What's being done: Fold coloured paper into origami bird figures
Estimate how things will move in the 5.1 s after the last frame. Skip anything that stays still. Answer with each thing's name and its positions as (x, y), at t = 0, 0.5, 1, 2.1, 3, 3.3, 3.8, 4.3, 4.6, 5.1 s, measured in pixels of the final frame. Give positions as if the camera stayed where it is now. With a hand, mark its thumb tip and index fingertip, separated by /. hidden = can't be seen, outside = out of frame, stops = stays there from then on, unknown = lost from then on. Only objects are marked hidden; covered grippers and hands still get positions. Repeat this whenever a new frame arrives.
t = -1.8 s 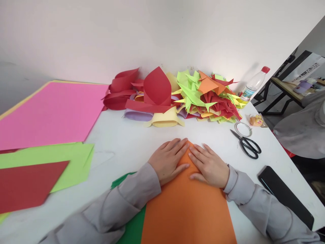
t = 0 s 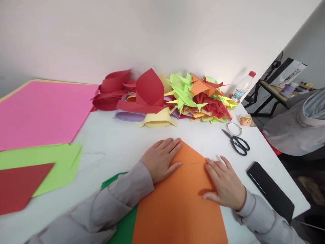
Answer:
right hand: (200, 199)/(203, 167) (208, 155)/(199, 148) (214, 164)/(206, 163) (185, 172)/(181, 161) (183, 172)/(179, 159) (181, 173)/(178, 157) (177, 182)/(181, 153) (176, 187)/(180, 155) (185, 172)/(187, 154) (197, 161)/(198, 151)

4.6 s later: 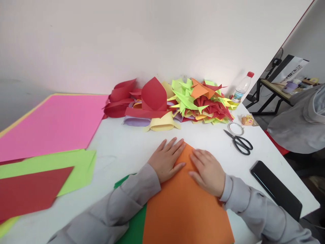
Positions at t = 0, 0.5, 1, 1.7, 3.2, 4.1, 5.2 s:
left hand: (184, 163)/(186, 145) (184, 163)/(185, 146) (184, 162)/(184, 146) (184, 163)/(186, 149) (184, 162)/(187, 145) (185, 162)/(185, 142) (158, 196)/(159, 169)
right hand: (189, 172)/(190, 155) (200, 161)/(201, 152) (199, 160)/(208, 158) (202, 159)/(205, 161) (205, 171)/(207, 159) (187, 159)/(190, 151) (180, 154)/(178, 144)

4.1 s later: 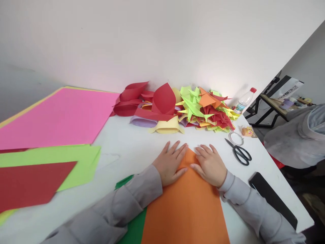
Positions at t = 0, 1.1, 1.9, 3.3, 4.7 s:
orange paper sheet: (185, 203) (187, 206) (185, 210) (181, 203) (178, 201)
left hand: (186, 167)/(188, 148) (159, 200)/(164, 172) (182, 162)/(185, 151) (184, 163)/(185, 147) (184, 159)/(188, 150)
right hand: (190, 164)/(192, 156) (183, 159)/(181, 149) (188, 154)/(184, 145) (202, 160)/(206, 158) (185, 186)/(186, 159)

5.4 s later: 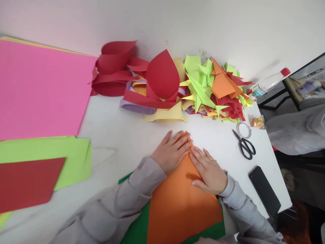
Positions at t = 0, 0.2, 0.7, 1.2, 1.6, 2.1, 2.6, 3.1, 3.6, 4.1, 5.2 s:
left hand: (187, 150)/(192, 142) (187, 151)/(192, 142) (186, 152)/(190, 143) (187, 152)/(189, 139) (187, 152)/(187, 135) (187, 152)/(188, 136) (186, 152)/(188, 137) (186, 155)/(189, 137) (188, 164)/(188, 137) (188, 164)/(189, 137) (190, 166)/(189, 137)

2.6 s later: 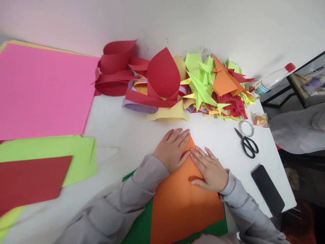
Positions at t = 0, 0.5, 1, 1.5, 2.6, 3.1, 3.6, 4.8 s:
left hand: (188, 150)/(190, 135) (188, 153)/(190, 135) (190, 162)/(190, 136) (190, 163)/(190, 136) stops

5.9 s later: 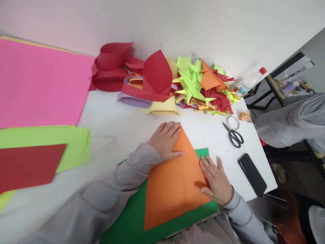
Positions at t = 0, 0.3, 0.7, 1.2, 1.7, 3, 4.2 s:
right hand: (198, 193)/(200, 162) (210, 194)/(204, 177) (219, 184)/(216, 189) (194, 162)/(189, 148) (204, 178)/(204, 152) (178, 140)/(179, 124) (180, 137)/(180, 129)

